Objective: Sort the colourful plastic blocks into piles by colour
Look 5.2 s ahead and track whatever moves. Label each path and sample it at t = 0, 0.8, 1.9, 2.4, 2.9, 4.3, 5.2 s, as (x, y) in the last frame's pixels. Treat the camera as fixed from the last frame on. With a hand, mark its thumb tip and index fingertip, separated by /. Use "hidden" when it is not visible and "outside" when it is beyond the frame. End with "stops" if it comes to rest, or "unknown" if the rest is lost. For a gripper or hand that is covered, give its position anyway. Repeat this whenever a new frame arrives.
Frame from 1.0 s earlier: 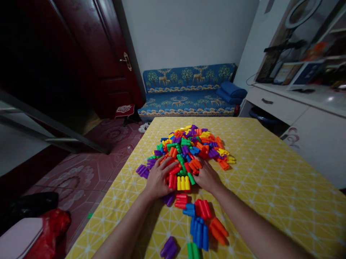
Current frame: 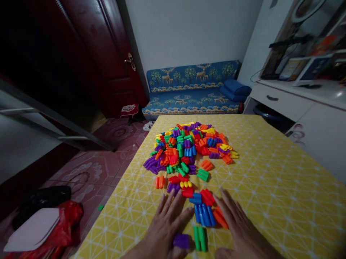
heap of colourful plastic blocks: (185, 151) (188, 145) (174, 149) (176, 153) (175, 153) (170, 150) hidden
left hand: (188, 241)/(193, 205) (165, 172)/(174, 155) (199, 176)/(198, 162) (198, 176)/(201, 174) (201, 178)/(204, 176) (193, 176)/(196, 170) (192, 174)/(197, 173)
right hand: (215, 235)/(215, 193) (184, 170)/(177, 151) (192, 137)/(192, 131) (206, 120)/(202, 124) (195, 121)/(190, 122) (194, 155)/(196, 146) unknown

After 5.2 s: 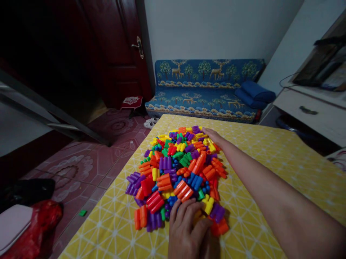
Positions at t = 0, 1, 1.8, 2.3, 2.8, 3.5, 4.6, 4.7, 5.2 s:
orange plastic block: hidden hidden (225, 249) (261, 206) (303, 164) stops
orange plastic block: hidden hidden hidden hidden hidden (238, 215) (287, 159) stops
orange plastic block: hidden hidden hidden hidden hidden hidden (220, 227) (229, 232) (275, 191)
left hand: (205, 225)/(212, 223) (195, 220)/(199, 208) (217, 247)/(219, 234) (218, 241)/(223, 230) (219, 223)/(224, 217) (230, 231)/(243, 218) (209, 221)/(210, 205) (214, 225)/(214, 207) (213, 222)/(217, 213)

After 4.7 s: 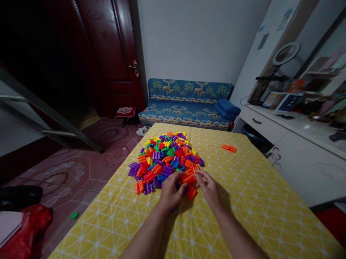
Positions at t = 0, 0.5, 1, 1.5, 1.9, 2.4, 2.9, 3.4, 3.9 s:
orange plastic block: (189, 179) (218, 164) (253, 165) (253, 165) (253, 165) (253, 165) (253, 165) (252, 161) (237, 146)
orange plastic block: hidden hidden (196, 182) (195, 179) (193, 184) (229, 157) (231, 154) (229, 151) hidden
red-orange plastic block: hidden (192, 193) (191, 192) (187, 187) (185, 185) stops
left hand: (184, 184)/(185, 174) (184, 183)/(187, 178) (197, 204)/(197, 182) (187, 190)/(191, 185) (191, 188)/(191, 178) stops
right hand: (197, 175)/(195, 171) (213, 165)/(215, 163) (203, 178)/(202, 172) (200, 183)/(195, 174) (195, 185)/(192, 181) (227, 170)/(232, 162) (219, 160)/(229, 156) (235, 160)/(251, 161) (222, 151)/(223, 145)

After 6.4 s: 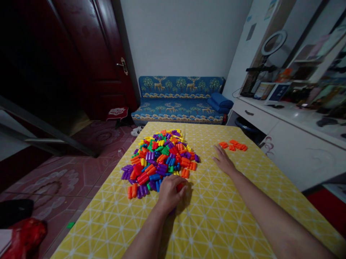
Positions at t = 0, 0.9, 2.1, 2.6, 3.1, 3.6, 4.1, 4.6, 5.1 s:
purple plastic block: (197, 158) (189, 162) (208, 142) stops
purple plastic block: hidden hidden hidden hidden (203, 154) (215, 148) stops
purple plastic block: hidden hidden hidden hidden hidden hidden hidden (191, 164) (210, 145)
left hand: (186, 187)/(188, 183) (177, 179)/(181, 176) (175, 179)/(178, 176) (175, 178)/(178, 175) (175, 178)/(178, 172) (175, 178)/(177, 171) (176, 165)/(182, 157) (187, 163)/(191, 161) (188, 171)/(190, 163)
right hand: (214, 156)/(215, 146) (185, 167)/(185, 155) (205, 153)/(207, 148) (180, 170)/(177, 160) (201, 153)/(201, 153) (188, 160)/(188, 154) (199, 166)/(198, 162) (197, 166)/(196, 159) (203, 159)/(208, 151)

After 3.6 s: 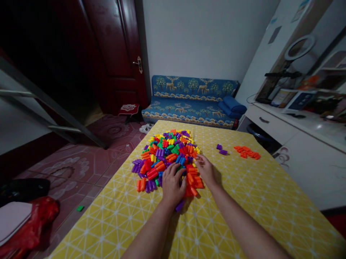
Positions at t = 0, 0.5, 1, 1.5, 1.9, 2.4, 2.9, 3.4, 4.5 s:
purple plastic block: hidden hidden (203, 165) (224, 149) stops
purple plastic block: hidden hidden hidden hidden hidden hidden hidden (206, 166) (190, 173)
red plastic block: hidden hidden hidden hidden hidden hidden hidden (195, 171) (186, 165)
left hand: (184, 178)/(187, 171) (186, 165)/(192, 158) (197, 165)/(201, 163) (197, 172)/(199, 165) (203, 181)/(204, 174) (184, 175)/(179, 174) (189, 158)/(191, 156) (198, 170)/(192, 173) (184, 168)/(181, 157)
right hand: (198, 161)/(198, 155) (209, 169)/(208, 165) (206, 168)/(206, 161) (213, 162)/(218, 155) (214, 164)/(212, 161) (212, 165)/(211, 162) (210, 164)/(209, 162) (207, 167)/(203, 170) (194, 173)/(192, 164)

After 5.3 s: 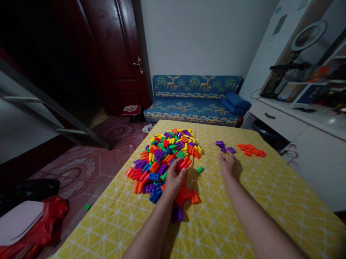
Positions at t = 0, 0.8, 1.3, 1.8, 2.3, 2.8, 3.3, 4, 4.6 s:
red plastic block: (184, 165) (196, 172) (199, 172) (271, 176) (272, 176) stops
left hand: (188, 168)/(184, 159) (189, 178)/(194, 168) (186, 178)/(194, 169) (188, 177)/(195, 171) (189, 177)/(195, 171) (190, 176)/(196, 173) (187, 174)/(194, 170) unknown
right hand: (221, 154)/(223, 149) (196, 173)/(198, 171) (201, 171)/(200, 168) (272, 175)/(272, 176) (269, 175)/(272, 175) (198, 180)/(188, 172) (202, 170)/(201, 166) (201, 170)/(203, 165) (197, 173)/(195, 169)

